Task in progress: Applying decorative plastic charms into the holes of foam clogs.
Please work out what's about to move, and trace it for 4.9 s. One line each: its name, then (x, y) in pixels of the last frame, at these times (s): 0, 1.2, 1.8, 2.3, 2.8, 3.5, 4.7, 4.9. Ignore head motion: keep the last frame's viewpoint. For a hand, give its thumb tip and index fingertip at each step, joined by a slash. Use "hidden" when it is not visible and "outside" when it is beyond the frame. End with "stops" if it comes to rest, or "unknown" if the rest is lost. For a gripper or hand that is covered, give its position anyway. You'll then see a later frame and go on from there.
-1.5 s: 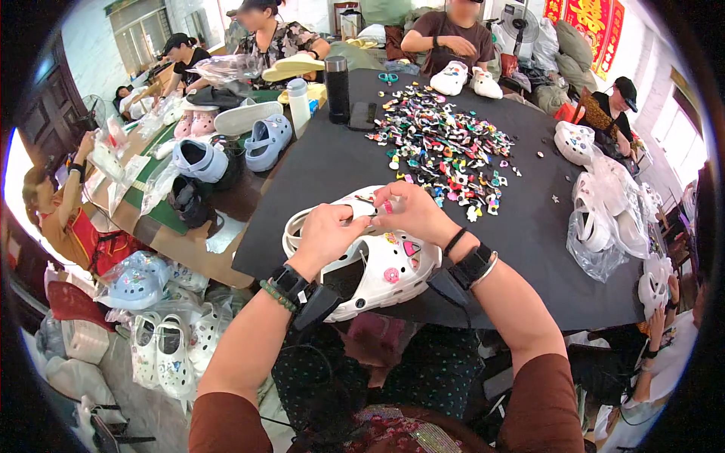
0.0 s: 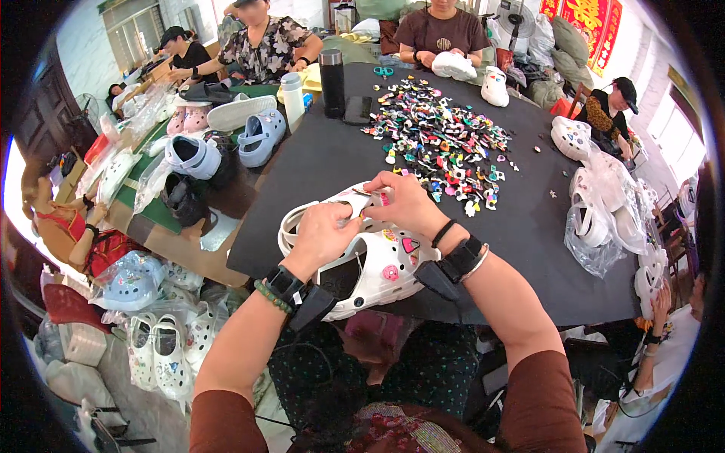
white clog with pink charms: (372, 273) (372, 273) (368, 270) (296, 175) (235, 104) (229, 112) stops
white clog with colorful charms: (342, 211) (353, 213) (339, 211) (261, 134) (191, 112) (194, 122) stops
bagged pair of light blue clogs: (133, 281) (133, 281) (133, 281) (133, 281) (133, 281) (133, 281) (119, 295) (127, 287)
left hand: (360, 222)/(339, 227) (323, 247)/(311, 216) (322, 259)/(308, 250) (246, 169)/(231, 164) (227, 98)/(206, 91) (240, 251)/(230, 237) (145, 284)/(162, 300) (141, 288)/(151, 305)
right hand: (369, 213)/(370, 193) (468, 253)/(475, 242) (469, 254)/(475, 242) (472, 258)/(477, 245) (477, 263)/(481, 249) (482, 248)/(483, 236) (499, 253)/(498, 239) (493, 250)/(492, 236)

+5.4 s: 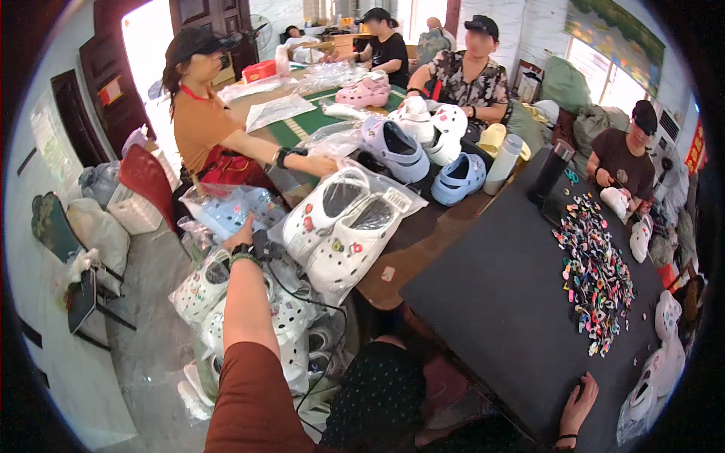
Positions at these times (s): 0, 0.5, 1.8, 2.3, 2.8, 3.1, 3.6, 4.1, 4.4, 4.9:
bagged pair of light blue clogs: (232, 211) (246, 206) (286, 268) (230, 260) (150, 246) (208, 277) (324, 236) hidden (667, 363) (615, 407)
translucent plastic bag: hidden hidden hidden hidden hidden (247, 376) (300, 432) (512, 333) (573, 374) (555, 324)
white clog with blue charm: hidden hidden hidden hidden hidden (231, 391) (294, 437) (488, 356) (549, 376) hidden
white clog with rainbow charm: hidden hidden hidden hidden hidden (266, 368) (257, 366) (387, 333) hidden hidden
left hand: (265, 214)/(241, 234) (261, 219)/(238, 233) (263, 258)/(257, 257) (550, 348)/(546, 326) (78, 232)/(78, 212) (108, 229)/(125, 218) (110, 266)/(123, 165) unknown
right hand: (583, 396)/(589, 386) (582, 395)/(587, 386) (573, 387)/(581, 376) (567, 387)/(575, 379) (573, 388)/(581, 376) (579, 382)/(586, 370) (555, 393)/(566, 377) (539, 348)/(500, 331) (620, 352)/(605, 344) (612, 412)/(618, 391)

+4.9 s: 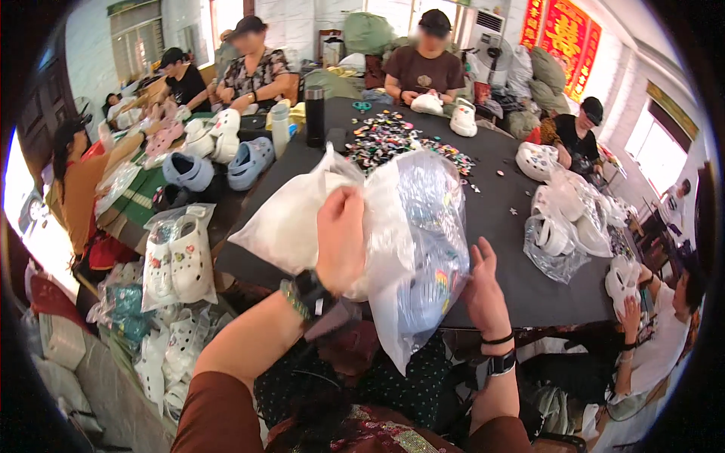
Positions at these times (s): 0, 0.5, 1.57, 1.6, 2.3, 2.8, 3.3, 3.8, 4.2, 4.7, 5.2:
bagged pair of light blue clogs: (417, 249) (445, 237) (399, 270) (404, 270) (552, 202) (587, 203) (593, 217) (594, 225) (583, 280) stops
translucent plastic bag: (297, 221) (318, 234) (314, 238) (317, 239) (317, 238) (315, 238) (310, 239) (310, 239) (316, 233) (311, 234) (322, 229)
white clog with blue charm: hidden hidden hidden hidden (336, 277) (336, 277) (336, 277) (336, 277) (336, 277) (331, 269) (351, 267)
left hand: (354, 196)/(361, 199) (390, 298)/(390, 285) (250, 256)/(247, 249) (254, 257)/(250, 250) (247, 255)/(247, 249) (253, 256)/(251, 249) (246, 263)/(244, 255) (246, 273)/(244, 265) (272, 289)/(294, 288) (277, 258)/(257, 236) (311, 278)/(292, 251)
right hand: (477, 258)/(482, 240) (420, 323)/(448, 264) (400, 358)/(414, 313) (401, 356)/(414, 318) (544, 240)/(568, 220) (580, 215)/(600, 212) (595, 232)/(616, 231) (583, 222)/(593, 205) (395, 244)/(390, 244) (369, 253)/(385, 228) (391, 220)/(380, 232)

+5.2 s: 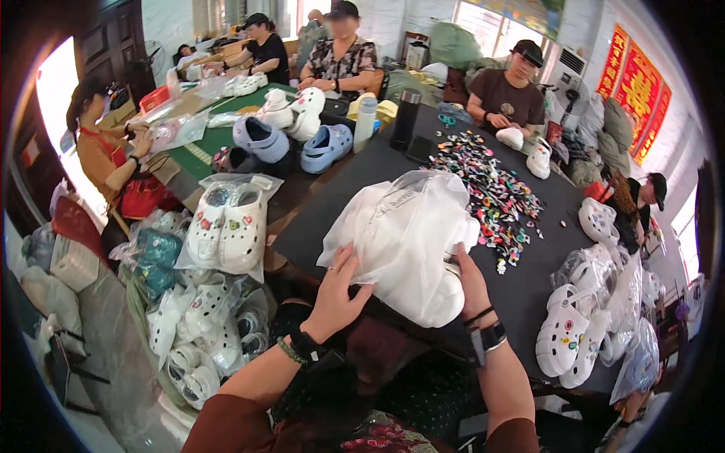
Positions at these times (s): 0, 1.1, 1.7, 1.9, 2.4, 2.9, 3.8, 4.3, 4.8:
translucent plastic bag: (399, 240) (400, 243) (395, 235) (375, 231) (360, 337) (248, 252) (145, 294) (114, 310) (177, 328)
white clog with blue charm: (410, 283) (409, 279) (403, 282) (396, 304) (355, 353) (420, 342) (376, 269) (373, 272) (364, 275)
white clog with rainbow charm: (436, 221) (434, 221) (431, 205) (435, 221) (460, 242) (489, 266) (448, 242) stops
left hand: (371, 286)/(360, 253) (353, 288)/(350, 266) (342, 283)/(344, 266) (316, 268)/(322, 252) (279, 278)/(317, 276) (188, 275)/(206, 263) (116, 292)/(109, 288) (83, 317)/(86, 317) (198, 341)/(188, 344)
right hand: (461, 247)/(447, 255) (463, 237)/(440, 249) (456, 232)/(453, 251) (454, 245)/(437, 243) (428, 427)/(431, 408) (503, 323)/(504, 321) (449, 272)/(432, 262) (458, 293)/(435, 272) (461, 311)/(451, 292)

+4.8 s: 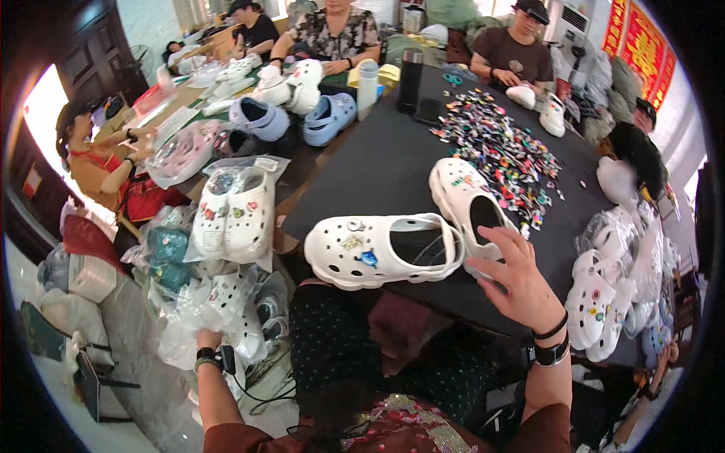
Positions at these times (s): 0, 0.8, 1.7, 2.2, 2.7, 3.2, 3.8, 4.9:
translucent plastic bag: (198, 323) (241, 355) stops
white clog with blue charm: (383, 249) (383, 249) (384, 223) (377, 215) (390, 208) (405, 189) (411, 181) (409, 183)
white clog with rainbow charm: (472, 213) (472, 219) (477, 245) (469, 248) (451, 248) (431, 244) (414, 237) (419, 238)
left hand: (221, 332)/(212, 336) (263, 278)/(242, 250) (343, 236)/(368, 223) (433, 245)/(401, 244) (416, 250)/(406, 241) (367, 222)/(378, 217) (379, 208)/(384, 185) (370, 206)/(381, 190)
right hand: (488, 284)/(477, 264) (479, 288)/(514, 229) (466, 319)/(503, 288) (453, 321)/(488, 290) (428, 320)/(457, 296) (379, 294)/(387, 278) (357, 285)/(359, 255) (473, 208)/(475, 189)

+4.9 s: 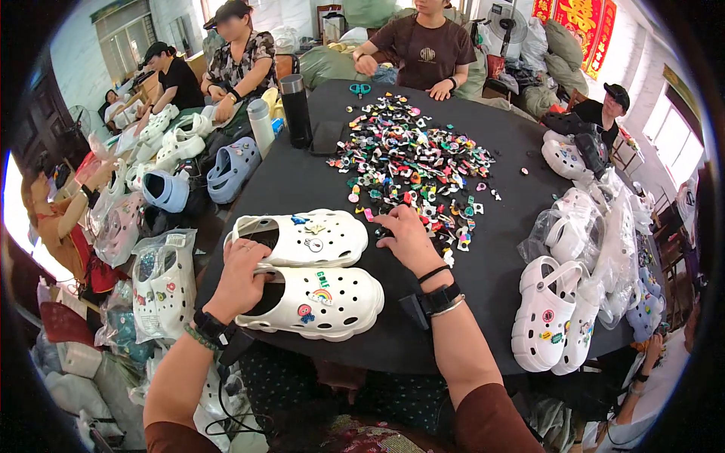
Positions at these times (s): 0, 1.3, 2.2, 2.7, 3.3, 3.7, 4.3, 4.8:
small plastic charm: hidden (389, 221) (339, 220) (340, 226) (336, 223) (345, 215) (342, 280) (343, 280)
left hand: (261, 274)/(266, 257) (277, 278)/(273, 252) (279, 277)/(275, 263) (278, 278)/(276, 265) (277, 277)/(275, 261) (263, 267)/(273, 232) (303, 270)/(303, 281) (322, 287)/(327, 278)
right hand: (383, 240)/(381, 220) (389, 224)/(385, 218) (342, 228)/(344, 216) (341, 230)/(358, 220) (344, 226)/(343, 218) (349, 223)/(351, 215) (348, 286)/(349, 275) (347, 288)/(352, 270)

